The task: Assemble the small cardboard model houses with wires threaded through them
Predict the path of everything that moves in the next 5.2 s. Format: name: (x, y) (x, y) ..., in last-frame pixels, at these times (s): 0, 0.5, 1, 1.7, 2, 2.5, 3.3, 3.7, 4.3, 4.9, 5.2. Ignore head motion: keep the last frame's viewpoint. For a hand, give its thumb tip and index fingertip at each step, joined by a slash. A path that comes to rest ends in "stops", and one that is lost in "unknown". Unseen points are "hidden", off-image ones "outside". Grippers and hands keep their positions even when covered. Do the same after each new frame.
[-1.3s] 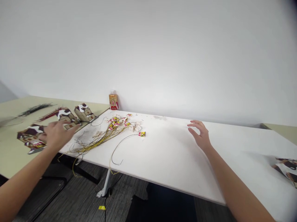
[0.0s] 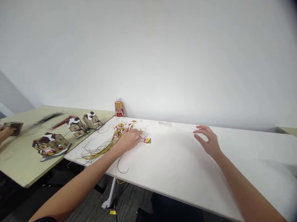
cardboard model house: outside outside outside (183, 140) (184, 140) (184, 140) (184, 140) (185, 140) (186, 140) (178, 143) (178, 143)
striped awning piece with wires: (147, 141) (161, 130) (164, 122) (164, 125) (162, 123) (152, 119) (164, 126) (163, 125) (163, 125) (165, 126) (165, 127)
left hand: (140, 135)/(141, 130) (161, 132)/(159, 132) (162, 120)/(163, 126) (164, 124)/(163, 128) (162, 123)/(163, 125) (154, 118)/(155, 121) (165, 127)/(165, 127) (164, 126)/(164, 126) (164, 125)/(163, 126) (165, 127)/(164, 126) (165, 128)/(165, 126)
right hand: (194, 135)/(193, 134) (256, 142)/(260, 137) outside (193, 141)/(189, 135) (154, 145)/(156, 151) (154, 150)/(155, 152) (198, 124)/(199, 128) (191, 127)/(191, 130) (199, 128)/(197, 127) (186, 135)/(184, 134) (187, 134)/(184, 135)

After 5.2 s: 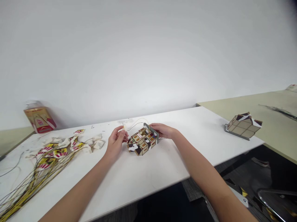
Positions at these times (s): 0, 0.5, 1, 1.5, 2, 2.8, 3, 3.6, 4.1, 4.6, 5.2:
striped awning piece with wires: (125, 128) (125, 128) (126, 129) (138, 130) (145, 130) (145, 131) (143, 131) (143, 133) stops
left hand: (125, 130)/(125, 128) (125, 130)/(124, 127) (127, 131)/(126, 129) (139, 132)/(137, 130) (147, 131)/(143, 134) (147, 133)/(143, 134) (146, 132)/(142, 134) (146, 133)/(141, 135) stops
right hand: (149, 128)/(147, 130) (149, 129)/(148, 131) (156, 121)/(155, 119) (164, 113)/(163, 113) (170, 119)/(167, 120) (147, 129)/(147, 129) (147, 129)/(146, 131) (146, 131)/(145, 131) (146, 133)/(145, 131) (146, 133)/(146, 131) (147, 132)/(151, 135)

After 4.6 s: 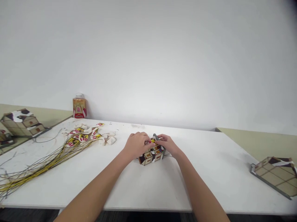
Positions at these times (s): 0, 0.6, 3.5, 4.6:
cardboard model house: (151, 152) (152, 151) outside hidden
striped awning piece with wires: hidden hidden (75, 117) (161, 138)
left hand: (155, 143)/(150, 145) (156, 144)/(151, 145) (74, 110)/(72, 115) (158, 138)/(160, 136)
right hand: (155, 142)/(155, 140) (155, 142)/(159, 146) (169, 132)/(169, 133) (159, 142)/(159, 136)

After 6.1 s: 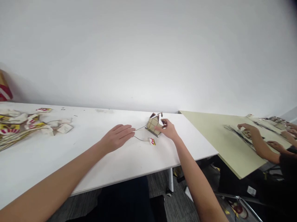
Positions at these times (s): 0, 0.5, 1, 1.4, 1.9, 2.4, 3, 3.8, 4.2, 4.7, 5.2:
cardboard model house: (155, 124) (114, 119) (114, 120) (115, 122) (114, 123) (114, 123) (116, 122) (116, 122) (113, 120) (111, 118) (111, 117)
striped awning piece with wires: (152, 142) (145, 145) (142, 146) (146, 145) (150, 152) (148, 148) (146, 150) (145, 149) (143, 149) (126, 123) (130, 124)
left hand: (130, 135)/(135, 136) (127, 132)/(132, 131) (126, 129)/(129, 122) (125, 128)/(111, 111) (119, 124)/(101, 113) (120, 125)/(103, 113) (121, 125)/(104, 111) (120, 121)/(105, 114) (117, 118)/(103, 114) (114, 117)/(98, 114) (113, 117)/(96, 109)
right hand: (156, 128)/(161, 120) (131, 128)/(130, 130) (137, 109)/(136, 111) (139, 114)/(139, 119) (134, 123)/(138, 128) (134, 121)/(135, 123) (126, 129)/(125, 131) (123, 134)/(125, 131) (128, 127)/(122, 124) (148, 113)/(138, 115) (132, 127)/(130, 121)

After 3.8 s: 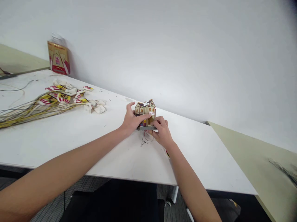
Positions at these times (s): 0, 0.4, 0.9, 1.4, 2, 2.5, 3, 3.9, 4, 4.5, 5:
cardboard model house: (145, 115) (143, 112) (141, 109) (142, 108) (141, 107) (141, 110) (145, 112) (145, 113) (145, 113) (144, 113) (146, 116)
striped awning piece with wires: (168, 154) (168, 153) (155, 118) (156, 120) (160, 116) (157, 116) (153, 120) (152, 120) (152, 119) (151, 119) (151, 123)
left hand: (150, 115)/(135, 103) (148, 111)/(134, 103) (143, 108)/(129, 101) (145, 109)/(130, 97) (144, 108)/(128, 97) (146, 112)/(131, 99) (150, 117)/(140, 103) (150, 121)/(140, 104) (150, 120)/(140, 103) (150, 120)/(140, 105) (151, 123)/(142, 105)
right hand: (147, 129)/(150, 126) (156, 124)/(150, 118) (181, 115)/(170, 114) (158, 125)/(156, 117) (158, 121)/(156, 119) (157, 120)/(158, 118) (148, 124)/(154, 120) (149, 125)/(155, 120) (150, 124)/(155, 120) (152, 122)/(153, 120) (154, 121)/(154, 122)

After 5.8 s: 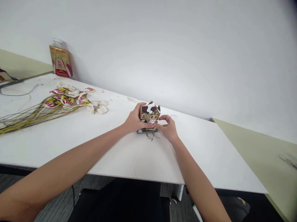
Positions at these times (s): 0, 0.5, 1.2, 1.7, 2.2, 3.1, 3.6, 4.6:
cardboard model house: (149, 117) (152, 120) (152, 121) (152, 123) (152, 123) (151, 120) (150, 122) (156, 122)
striped awning piece with wires: (152, 124) (154, 126) (153, 130) (152, 130) (153, 130) (151, 127) (151, 128) hidden
left hand: (153, 126)/(148, 105) (154, 130)/(150, 107) (154, 125)/(152, 107) (149, 111)/(149, 111) (150, 116)/(148, 104) (155, 119)/(149, 109) (155, 122)/(149, 110) (156, 128)/(157, 113)
right hand: (154, 124)/(159, 120) (158, 121)/(164, 116) (166, 116)/(165, 113) (167, 114)/(166, 115) (168, 114)/(166, 112) (163, 117)/(163, 112) (164, 118)/(164, 109) (174, 116)/(174, 112)

